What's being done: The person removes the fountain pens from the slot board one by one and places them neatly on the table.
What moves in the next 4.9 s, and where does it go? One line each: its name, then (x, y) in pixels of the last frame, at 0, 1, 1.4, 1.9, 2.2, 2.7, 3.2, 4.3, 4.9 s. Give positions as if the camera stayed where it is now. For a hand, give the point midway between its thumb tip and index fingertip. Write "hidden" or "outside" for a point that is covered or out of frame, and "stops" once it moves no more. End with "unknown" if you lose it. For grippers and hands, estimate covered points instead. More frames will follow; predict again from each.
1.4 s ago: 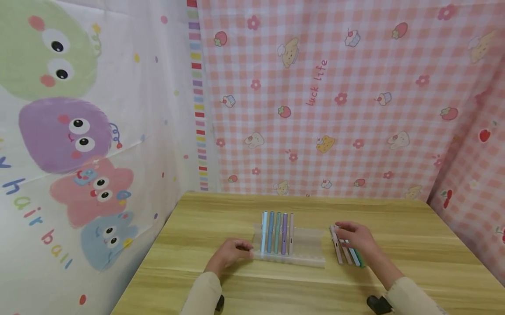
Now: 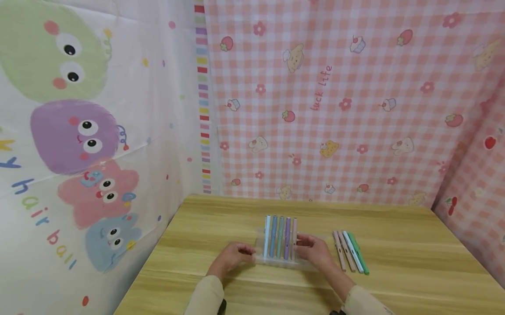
pale pink fountain pen: (294, 239) (298, 232) (317, 225) (350, 222) (361, 230) (370, 240) (369, 251) (367, 255) (367, 255)
right hand: (293, 238) (295, 230) (313, 218) (343, 221) (353, 228) (364, 236) (364, 245) (362, 246) (357, 233)

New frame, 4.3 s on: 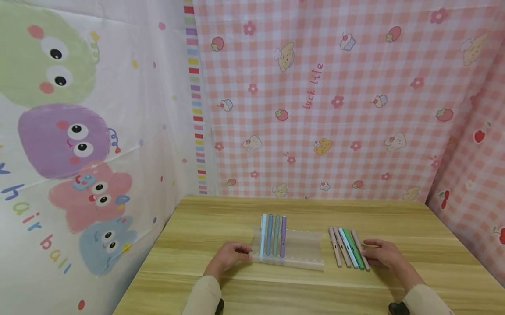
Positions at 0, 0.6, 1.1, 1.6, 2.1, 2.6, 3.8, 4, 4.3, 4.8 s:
purple fountain pen: (283, 236) (283, 236) (283, 236) (283, 236) (283, 236) (283, 236) (284, 235) (286, 232) (291, 226) (316, 212)
right hand: (357, 242) (352, 229) (330, 221) (311, 220) (294, 230) (286, 236) (282, 232) (284, 228) (287, 221) (312, 208)

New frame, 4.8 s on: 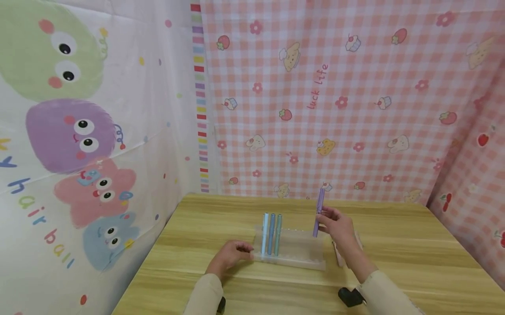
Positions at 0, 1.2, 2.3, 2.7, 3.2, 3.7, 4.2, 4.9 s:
purple fountain pen: (319, 213) (371, 234) (375, 248) (374, 249) stops
right hand: (314, 208) (365, 229) (367, 241) (366, 241) (365, 242) (366, 240) (355, 223) (311, 212)

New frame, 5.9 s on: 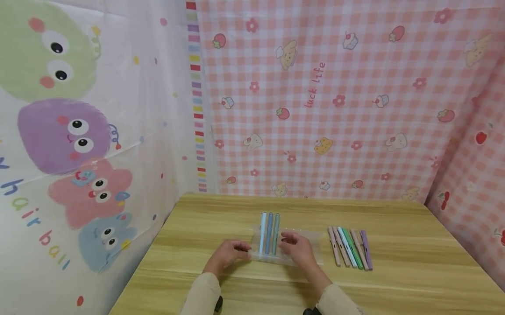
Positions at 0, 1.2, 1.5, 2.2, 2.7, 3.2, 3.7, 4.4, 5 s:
gray-green fountain pen: (276, 234) (276, 234) (277, 233) (286, 215) (313, 207) (342, 212) (367, 225) (378, 245) (378, 248)
right hand: (278, 235) (272, 234) (273, 233) (282, 213) (308, 203) (335, 208) (360, 220) (372, 238) (370, 241)

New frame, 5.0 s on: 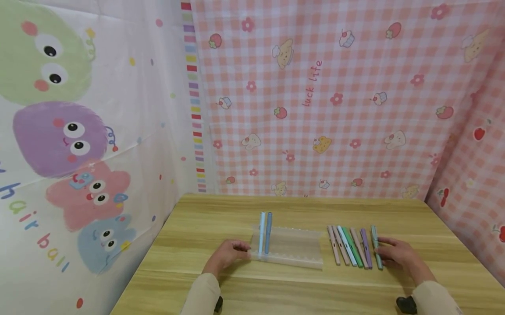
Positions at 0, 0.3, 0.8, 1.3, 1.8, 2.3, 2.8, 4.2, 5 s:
right hand: (370, 240) (370, 240) (369, 240) (367, 232) (340, 213) (309, 211) (285, 224) (265, 231) (269, 222)

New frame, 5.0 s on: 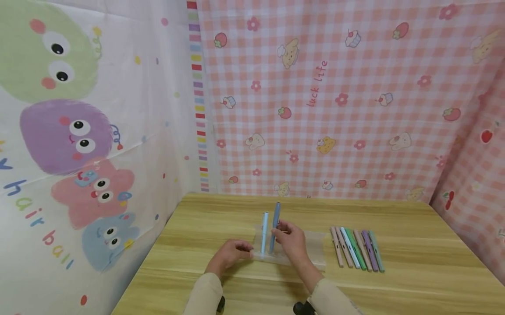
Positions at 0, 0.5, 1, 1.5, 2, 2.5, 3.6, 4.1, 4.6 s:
blue fountain pen: (275, 227) (288, 214) (312, 205) (339, 208) (362, 220) (383, 238) hidden (381, 250) (382, 251)
right hand: (272, 222) (285, 210) (308, 202) (333, 203) (357, 215) (375, 232) unknown

